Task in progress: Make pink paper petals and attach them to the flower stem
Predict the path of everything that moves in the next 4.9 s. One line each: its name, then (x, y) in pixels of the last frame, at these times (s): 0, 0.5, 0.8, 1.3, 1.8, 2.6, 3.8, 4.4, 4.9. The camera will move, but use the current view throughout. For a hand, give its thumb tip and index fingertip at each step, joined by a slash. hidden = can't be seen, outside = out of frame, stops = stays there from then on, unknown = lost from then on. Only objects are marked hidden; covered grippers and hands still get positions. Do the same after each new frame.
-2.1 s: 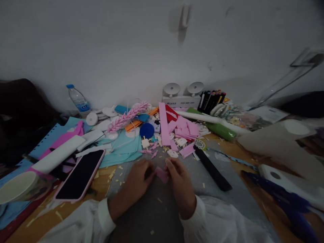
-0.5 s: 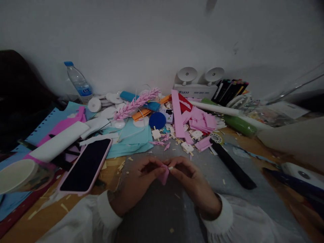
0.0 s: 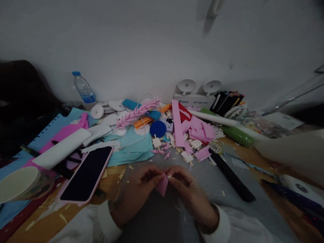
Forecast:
small pink paper piece: (163, 185) (161, 183) (162, 182) (155, 184) (157, 184) (160, 184) (169, 191) (170, 193) (169, 196)
left hand: (164, 176)/(164, 179) (164, 174)/(160, 173) (165, 176)/(160, 173) (162, 172)/(157, 173) (162, 172)/(158, 174) (160, 172)/(162, 169) (167, 184)/(171, 186) (167, 183)/(173, 182) (170, 187)/(176, 185)
right hand: (169, 177)/(168, 177) (170, 177)/(170, 176) (173, 178)/(173, 177) (167, 191)/(167, 192) (167, 193)/(165, 194) (172, 195)/(168, 198) (171, 184)/(171, 184) (172, 183)/(172, 183) (171, 184)/(176, 183)

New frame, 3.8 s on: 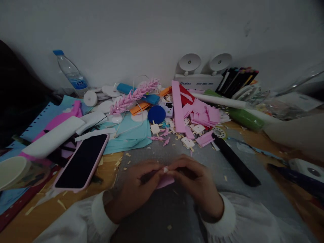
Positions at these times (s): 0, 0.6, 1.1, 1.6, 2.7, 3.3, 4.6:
small pink paper piece: (165, 178) (166, 180) (165, 183) (166, 180) (164, 185) (164, 185) (166, 183)
left hand: (163, 171)/(168, 173) (164, 170)/(170, 168) (166, 174)/(173, 171) (167, 171)/(176, 169) (162, 169)/(163, 168) (164, 169)/(165, 169) (159, 170)/(166, 171)

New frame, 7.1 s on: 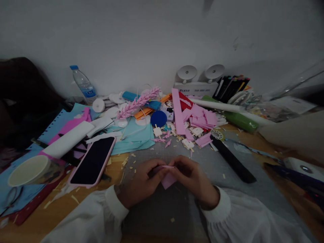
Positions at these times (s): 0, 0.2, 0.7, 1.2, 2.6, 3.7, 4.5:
small pink paper piece: (168, 177) (168, 177) (168, 176) (168, 175) (169, 174) (173, 171) (174, 167)
left hand: (167, 169)/(168, 169) (169, 170)/(169, 170) (168, 169)/(169, 174) (169, 169)/(170, 171) (169, 167)/(169, 178) (171, 171)/(171, 174) (174, 173)/(171, 174)
right hand: (167, 169)/(170, 168) (168, 169)/(170, 167) (170, 169)/(170, 168) (169, 167)/(170, 168) (174, 167)/(171, 172) (172, 167)/(170, 172) (172, 167)/(173, 162)

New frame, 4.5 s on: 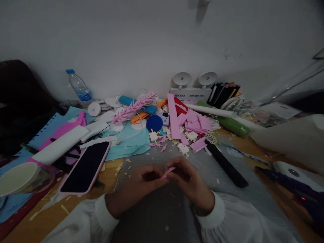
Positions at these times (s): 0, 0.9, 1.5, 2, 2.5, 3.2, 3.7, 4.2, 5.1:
small pink paper piece: (169, 173) (158, 168) (151, 166) (150, 165) (151, 166) (156, 165) (159, 169) stops
blue hot glue gun: (293, 187) (293, 187) (293, 187) hidden hidden (202, 166) (202, 167) stops
left hand: (168, 179)/(166, 181) (162, 173)/(161, 174) (155, 168)/(156, 166) (154, 167)/(155, 166) (155, 169)/(153, 170) (158, 165)/(158, 169) (160, 171)/(159, 177) (160, 170)/(159, 175) (158, 169)/(159, 172)
right hand: (167, 173)/(168, 168) (200, 176)/(200, 170) unknown

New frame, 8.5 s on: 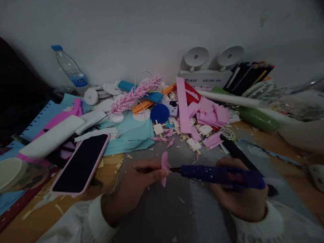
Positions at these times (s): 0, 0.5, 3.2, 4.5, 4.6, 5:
small pink paper piece: (165, 169) (165, 168) (155, 165) (159, 185) (160, 192) (162, 209)
blue hot glue gun: (222, 175) (222, 177) (309, 187) stops
left hand: (166, 170)/(167, 173) (166, 170)/(166, 172) (156, 168)/(159, 163) (169, 202)/(163, 186) (171, 211)/(164, 193) (177, 238)/(169, 213)
right hand: (208, 170)/(214, 169) (209, 172)/(215, 171) (312, 242)/(311, 220) (166, 190)/(162, 191) (167, 196)/(162, 194) (170, 209)/(169, 211)

